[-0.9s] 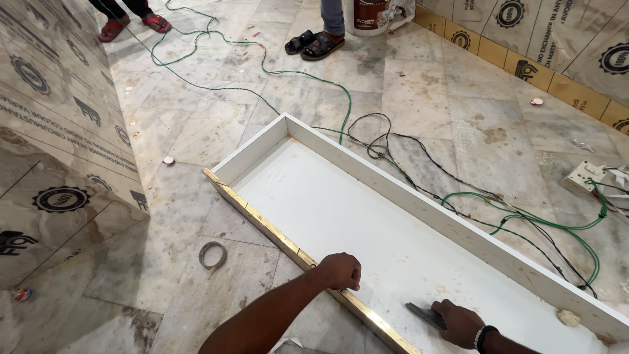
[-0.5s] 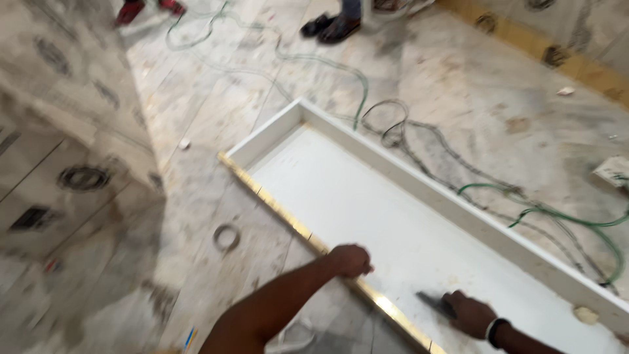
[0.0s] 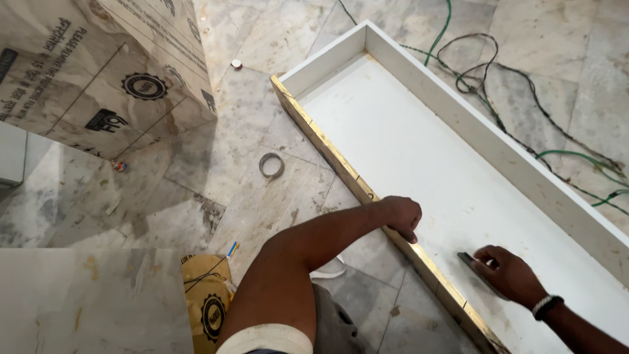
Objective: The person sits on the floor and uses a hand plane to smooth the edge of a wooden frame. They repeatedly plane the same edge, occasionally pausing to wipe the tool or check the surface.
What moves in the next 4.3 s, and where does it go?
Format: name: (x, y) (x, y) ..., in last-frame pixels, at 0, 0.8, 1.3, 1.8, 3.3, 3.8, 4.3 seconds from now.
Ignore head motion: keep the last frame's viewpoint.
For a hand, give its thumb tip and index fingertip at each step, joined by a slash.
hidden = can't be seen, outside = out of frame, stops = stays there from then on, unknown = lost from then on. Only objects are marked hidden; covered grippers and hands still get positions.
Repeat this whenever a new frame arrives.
gray and red hand plane: (478, 268) (492, 271) stops
left hand: (411, 245)/(403, 231) (407, 257)/(404, 234) (414, 255)/(412, 241) (412, 255)/(413, 242) (410, 212)/(406, 215) (421, 213)/(396, 224) (453, 241)/(428, 251)
right hand: (474, 266)/(478, 262) (448, 299)/(456, 296) (450, 299)/(457, 291) (433, 275)/(453, 284) (411, 247)/(409, 250) (413, 238)/(425, 254) (434, 239)/(442, 242)

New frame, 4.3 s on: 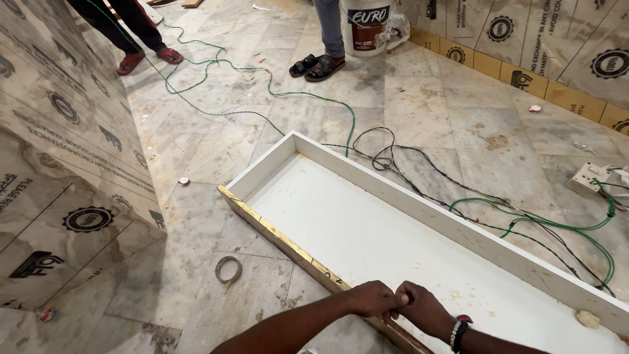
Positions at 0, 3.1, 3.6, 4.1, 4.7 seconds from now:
gray and red hand plane: (463, 321) hidden (410, 284) (405, 295) (401, 298)
left hand: (406, 299)/(391, 317) (374, 310)/(364, 303) (360, 292)/(360, 289) (377, 273)/(361, 290) (346, 302)/(342, 290)

